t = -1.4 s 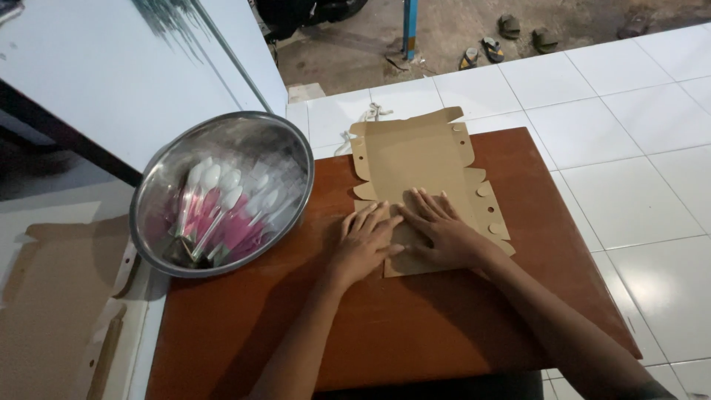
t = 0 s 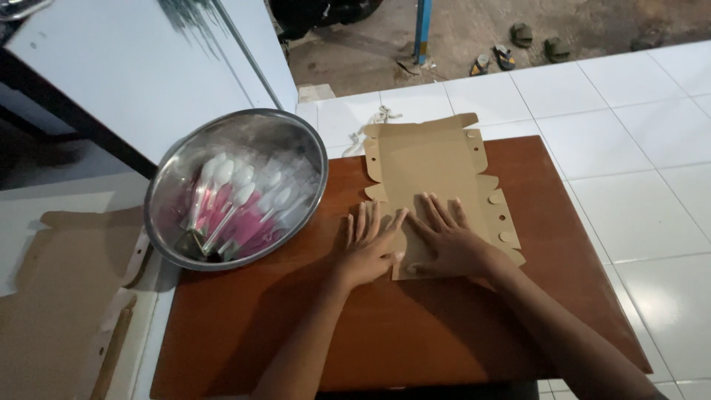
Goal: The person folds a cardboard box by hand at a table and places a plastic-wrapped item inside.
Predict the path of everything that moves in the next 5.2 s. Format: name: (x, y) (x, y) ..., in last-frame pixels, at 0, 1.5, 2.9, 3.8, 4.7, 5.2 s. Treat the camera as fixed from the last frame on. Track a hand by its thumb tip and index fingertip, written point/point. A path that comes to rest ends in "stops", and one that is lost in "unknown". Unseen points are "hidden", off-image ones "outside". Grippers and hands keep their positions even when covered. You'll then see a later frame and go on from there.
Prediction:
brown die-cut cardboard box blank: (435, 193) (419, 190) stops
left hand: (405, 251)/(405, 209) (364, 198)/(356, 192) (401, 222)/(394, 189) (396, 225)/(374, 175) (384, 199)/(357, 173) (377, 212)/(357, 182)

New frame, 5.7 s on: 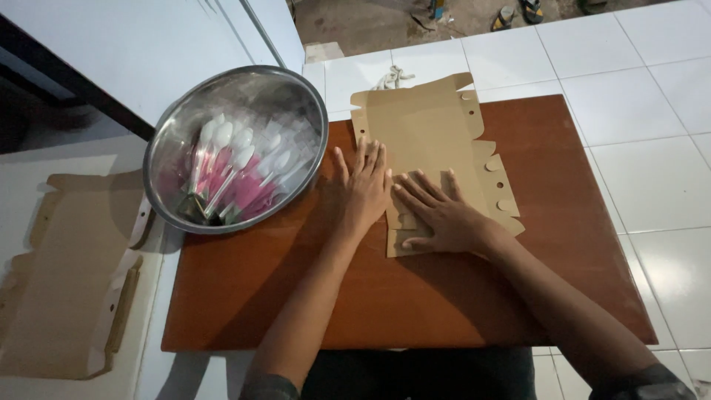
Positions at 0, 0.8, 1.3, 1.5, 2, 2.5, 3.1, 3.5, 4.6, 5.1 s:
brown die-cut cardboard box blank: (429, 161) (432, 162) (429, 164) (425, 163) (426, 160) (427, 162) (427, 161) (426, 175) (424, 202) (423, 202)
left hand: (389, 171)/(384, 145) (394, 192)/(394, 166) (392, 158)/(378, 122) (389, 164)/(365, 122) (401, 146)/(391, 121) (405, 141)/(381, 114) (398, 129)/(383, 108) (397, 149)/(382, 125) (372, 148)/(368, 125) (387, 147)/(375, 124)
right hand: (400, 249)/(394, 188) (401, 250)/(395, 187) (400, 250)/(391, 190) (401, 250)/(390, 189) (398, 249)/(388, 188) (398, 249)/(388, 187) (402, 248)/(389, 188) (402, 262)/(392, 204) (441, 171)/(450, 122) (440, 152)/(476, 95)

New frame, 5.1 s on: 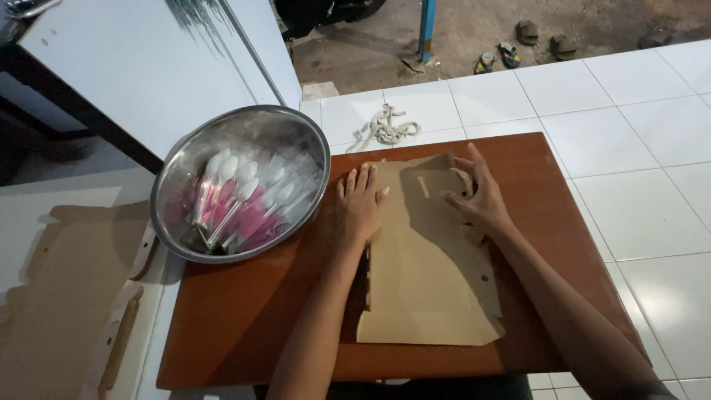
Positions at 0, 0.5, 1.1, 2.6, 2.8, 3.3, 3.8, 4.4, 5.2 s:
right hand: (439, 195)/(471, 142) (422, 194)/(433, 164) (426, 182)/(433, 160) (399, 188)/(416, 158) (400, 190)/(415, 160) (419, 177)/(420, 150) (416, 166)/(419, 140) (411, 202)/(423, 172) (463, 207)/(476, 195)

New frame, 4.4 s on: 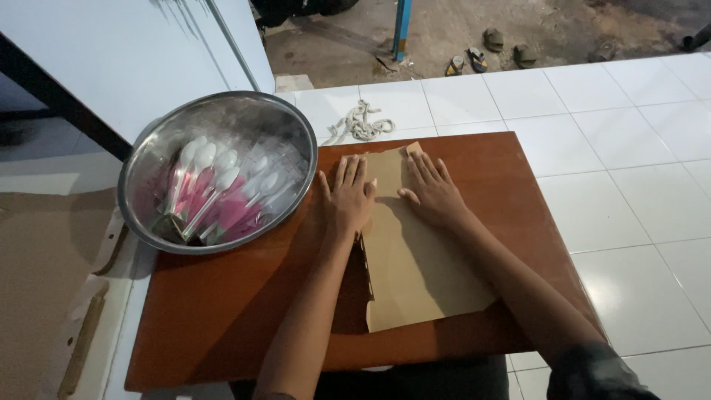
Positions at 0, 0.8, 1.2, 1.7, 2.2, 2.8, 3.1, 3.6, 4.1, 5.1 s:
brown die-cut cardboard box blank: (413, 231) (415, 220) (412, 216) (409, 215) (406, 216) (409, 218) (410, 217) (404, 215) (405, 196) (405, 208)
left hand: (374, 180)/(364, 157) (360, 173)/(351, 152) (359, 171)/(351, 152) (356, 171)/(349, 152) (355, 170)/(347, 151) (356, 172)/(349, 152) (353, 171)/(346, 153) (342, 173)/(345, 148) (329, 160)/(342, 133) (368, 163)/(355, 140)
right hand: (398, 190)/(409, 161) (448, 195)/(460, 184) (435, 189)/(435, 187) (422, 216)/(421, 191) (424, 218)/(419, 191) (450, 208)/(453, 202) (454, 208)/(464, 199) (442, 216)/(458, 200) (435, 211)/(453, 183) (449, 191)/(445, 176)

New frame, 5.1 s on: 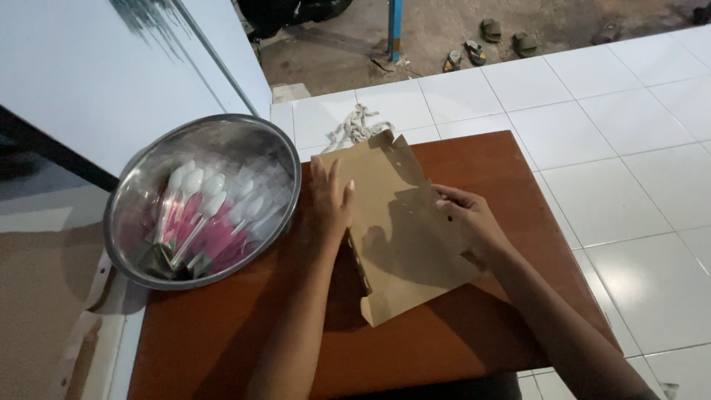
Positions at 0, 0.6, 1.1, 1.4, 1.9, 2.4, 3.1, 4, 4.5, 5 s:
brown die-cut cardboard box blank: (391, 224) (389, 225) (383, 225) (383, 226) (383, 239) (374, 245) (378, 244) (391, 253) (393, 265) (397, 275)
left hand: (351, 180)/(337, 158) (366, 191)/(350, 171) (359, 189)/(346, 170) (354, 183)/(345, 168) (348, 299)/(317, 269) (381, 347)/(344, 314) (390, 362)/(360, 325) (361, 355)/(365, 341) (348, 356)/(333, 335) (370, 358)/(375, 330)
right hand: (432, 207)/(428, 190) (384, 243)/(391, 207) (391, 286)/(392, 237) (454, 315)/(443, 304) (460, 309)/(476, 269) (431, 337)/(429, 312) (425, 344)/(426, 306) (458, 340)/(447, 340) (464, 338)/(474, 317) (415, 389)/(424, 364)

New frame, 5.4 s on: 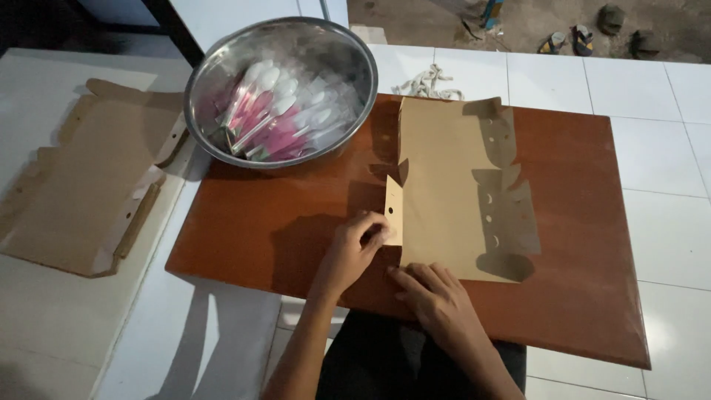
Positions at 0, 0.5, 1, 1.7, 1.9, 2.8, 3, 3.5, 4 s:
brown die-cut cardboard box blank: (453, 184) (450, 160) (445, 157) (442, 155) (442, 155) (440, 158) (440, 157) (443, 159) (453, 165)
left hand: (387, 230)/(387, 231) (414, 229)/(399, 207) (414, 230)/(404, 212) (413, 231)/(403, 213) (413, 230)/(404, 212) (413, 228)/(408, 224) (412, 229)/(409, 225) (423, 236)/(420, 232) (425, 230)/(412, 220)
right hand: (401, 292)/(391, 269) (430, 245)/(435, 214) (427, 243)/(430, 225) (425, 242)/(431, 226) (425, 242)/(429, 226) (429, 236)/(423, 221) (426, 239)/(422, 223) (425, 241)/(417, 228) (420, 240)/(411, 221)

